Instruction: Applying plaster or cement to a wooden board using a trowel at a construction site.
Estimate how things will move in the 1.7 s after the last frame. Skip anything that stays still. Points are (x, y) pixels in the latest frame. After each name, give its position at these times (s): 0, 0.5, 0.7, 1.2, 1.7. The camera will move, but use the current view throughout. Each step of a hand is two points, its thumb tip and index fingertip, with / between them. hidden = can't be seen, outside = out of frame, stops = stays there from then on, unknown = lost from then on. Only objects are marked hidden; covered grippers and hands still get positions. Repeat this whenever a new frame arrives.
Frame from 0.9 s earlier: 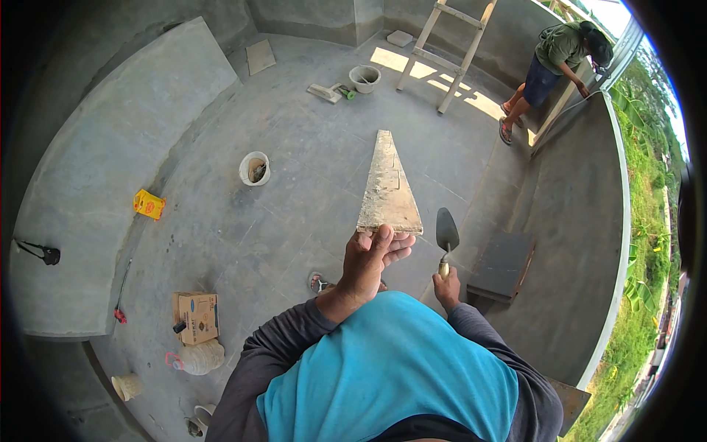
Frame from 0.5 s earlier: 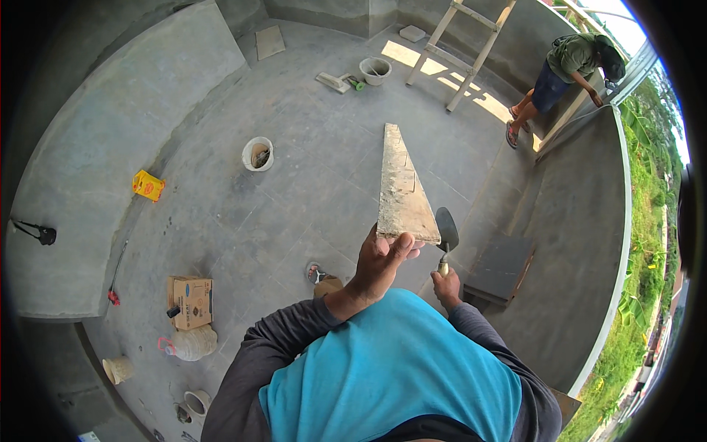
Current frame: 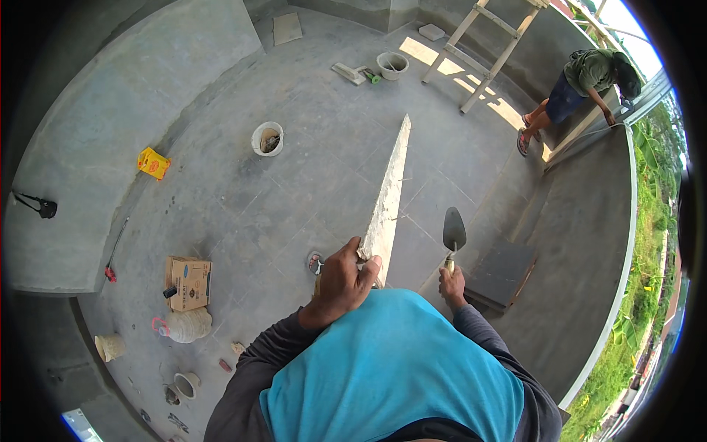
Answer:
long wooden board with nails: (388, 199) (264, 251) (264, 254) (261, 249) (259, 250)
metal trowel with wooden handle: (454, 236) (359, 215) (317, 242) (322, 230) (321, 227)
left hand: (373, 255)/(369, 246) (137, 336)/(138, 326) (140, 331)/(137, 328) (139, 317)/(135, 322) (137, 319)/(135, 323)
right hand: (441, 264)/(447, 267) (379, 252)/(380, 231) (354, 268)/(346, 247) stops

